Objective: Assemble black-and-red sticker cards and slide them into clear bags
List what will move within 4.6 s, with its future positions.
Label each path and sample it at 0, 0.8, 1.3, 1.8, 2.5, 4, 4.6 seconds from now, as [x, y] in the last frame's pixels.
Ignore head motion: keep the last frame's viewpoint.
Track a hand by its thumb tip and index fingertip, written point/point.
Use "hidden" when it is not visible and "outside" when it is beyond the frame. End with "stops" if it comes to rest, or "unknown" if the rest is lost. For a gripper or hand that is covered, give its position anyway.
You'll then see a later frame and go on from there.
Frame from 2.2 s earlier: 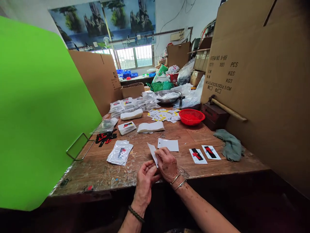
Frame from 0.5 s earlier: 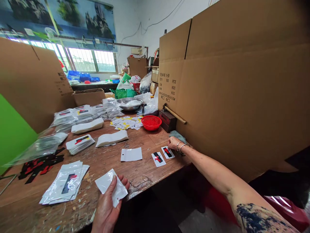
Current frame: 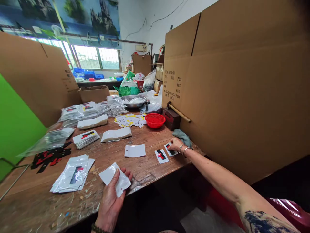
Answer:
small clear bag with white back: [115, 179] [105, 182] [107, 181] [109, 179] [111, 179] [116, 178] [113, 180]
black-and-red sticker card: [170, 149] [123, 198] [125, 197] [125, 197] [129, 195] [132, 182] [124, 182]
left hand: [121, 172]/[122, 169] [106, 172]/[109, 172] [107, 171]/[110, 170] [110, 169]/[116, 169] [115, 170]/[119, 169] [125, 170]/[124, 167] [121, 170]/[121, 169]
right hand: [170, 149]/[171, 147] [117, 194]/[126, 184] [120, 193]/[129, 182] [120, 193]/[128, 183] [123, 194]/[128, 182] [126, 179]/[134, 169] [126, 183]/[133, 170]

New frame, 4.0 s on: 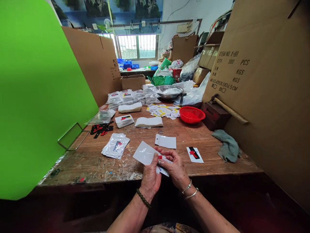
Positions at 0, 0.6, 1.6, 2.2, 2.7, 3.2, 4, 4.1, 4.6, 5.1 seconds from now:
small clear bag with white back: [148, 156] [145, 157] [151, 160] [160, 161] [158, 164] [155, 170] [116, 141] [117, 143] [124, 144] [124, 144]
black-and-red sticker card: [162, 164] [154, 162] [155, 161] [157, 163] [157, 165] [153, 172] [116, 143] [117, 145] [123, 147] [123, 147]
small clear bag with white back: [166, 141] [166, 141] [166, 141] [166, 141] [166, 141] [166, 141] [162, 140] [164, 140] [163, 139] [162, 154]
left hand: [157, 152]/[155, 149] [152, 151]/[152, 150] [150, 157]/[148, 154] [154, 160]/[154, 158] [154, 163]/[151, 160] [153, 168]/[149, 165] [114, 130]/[113, 134] [116, 129]/[114, 130] [148, 145]/[148, 141] [161, 146]/[159, 146]
right hand: [157, 160]/[164, 155] [156, 163]/[162, 154] [158, 161]/[157, 160] [160, 160]/[163, 159] [160, 161]/[164, 161] [155, 161]/[158, 164] [158, 145]/[160, 141] [156, 143]/[158, 142] [155, 140]/[156, 139] [168, 141]/[167, 143]

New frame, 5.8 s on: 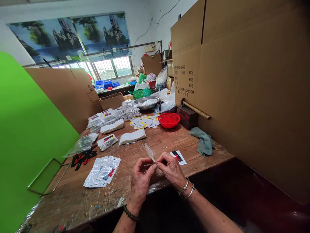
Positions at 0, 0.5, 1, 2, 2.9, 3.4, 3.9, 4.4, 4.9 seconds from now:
small clear bag with white back: [151, 154] [156, 158] [155, 159] [144, 169] [167, 157] [167, 158] [163, 158] [152, 157] [152, 157]
black-and-red sticker card: [178, 157] [178, 157] [178, 157] [178, 157] [178, 157] [178, 155] [178, 152] [171, 169] [167, 172]
left hand: [156, 165]/[151, 162] [152, 167]/[151, 168] [150, 168]/[149, 168] [147, 160]/[150, 161] [172, 149]/[172, 151] [172, 150]/[172, 152] [166, 150]/[168, 152] [151, 148]/[155, 149] [153, 148]/[156, 150]
right hand: [155, 162]/[159, 167] [152, 167]/[155, 171] [156, 166]/[154, 169] [153, 167]/[155, 157] [180, 149]/[178, 149] [178, 149]/[177, 147] [175, 152]/[176, 149] [168, 164]/[171, 163] [163, 168]/[166, 162]

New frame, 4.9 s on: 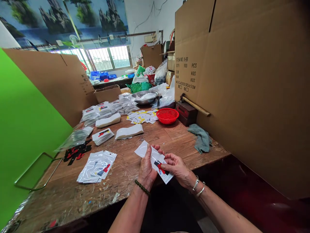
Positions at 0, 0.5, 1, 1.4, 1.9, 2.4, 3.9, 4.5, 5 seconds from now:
small clear bag with white back: [149, 154] [147, 156] [145, 157] [144, 157] [148, 156] [151, 157] [166, 160] [162, 164] [147, 180]
black-and-red sticker card: [164, 170] [159, 167] [153, 162] [148, 159] [151, 158] [152, 160] [165, 163] [162, 167] [145, 185]
left hand: [150, 144]/[153, 146] [150, 148]/[154, 149] [146, 149]/[149, 149] [146, 149]/[149, 149] [151, 148]/[152, 148] [151, 150]/[153, 146] [161, 159]/[160, 157] [162, 161]/[159, 160] [145, 165]/[146, 171]
right hand: [160, 166]/[163, 159] [154, 166]/[160, 153] [156, 166]/[159, 157] [155, 161]/[160, 154] [156, 157]/[160, 162] [158, 156]/[161, 159] [168, 159]/[172, 156] [164, 156]/[167, 158] [147, 167]/[157, 170]

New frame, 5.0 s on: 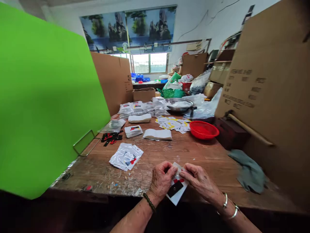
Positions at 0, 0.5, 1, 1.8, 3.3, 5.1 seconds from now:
small clear bag with white back: [176, 184] [131, 158] [128, 158] [140, 152] hidden [126, 148]
black-and-red sticker card: [176, 188] [130, 161] [129, 162] hidden hidden [126, 149]
pile of bagged black-and-red cards: [125, 157] [125, 157] [124, 160] [140, 153] hidden [126, 149]
large clear bag of packets: [113, 126] [113, 126] [113, 126] [113, 126] [113, 126] [113, 112]
left hand: [177, 169]/[176, 174] [132, 151]/[132, 154] [128, 156]/[123, 152] [137, 161]/[139, 152] unknown
right hand: [178, 171]/[188, 179] [140, 165]/[140, 152] [135, 167]/[130, 158] [144, 158]/[144, 145] [141, 152]/[144, 148] [141, 147]/[143, 147]

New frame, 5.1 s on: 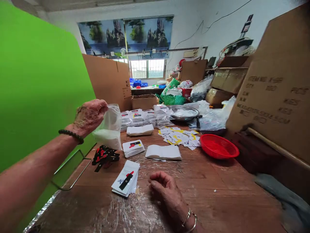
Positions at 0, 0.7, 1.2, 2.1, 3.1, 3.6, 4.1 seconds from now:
large clear bag of packets: [108, 129] [184, 168] [175, 165] [172, 174] [172, 169] stops
left hand: [108, 107]/[105, 111] [175, 169]/[178, 173] [174, 180]/[174, 184] [172, 201]/[175, 203] unknown
right hand: [149, 182]/[151, 179] [167, 176]/[167, 171] [183, 182]/[181, 177] [167, 169]/[160, 151] [144, 164]/[138, 161] [134, 163]/[136, 157] [142, 165]/[140, 158]

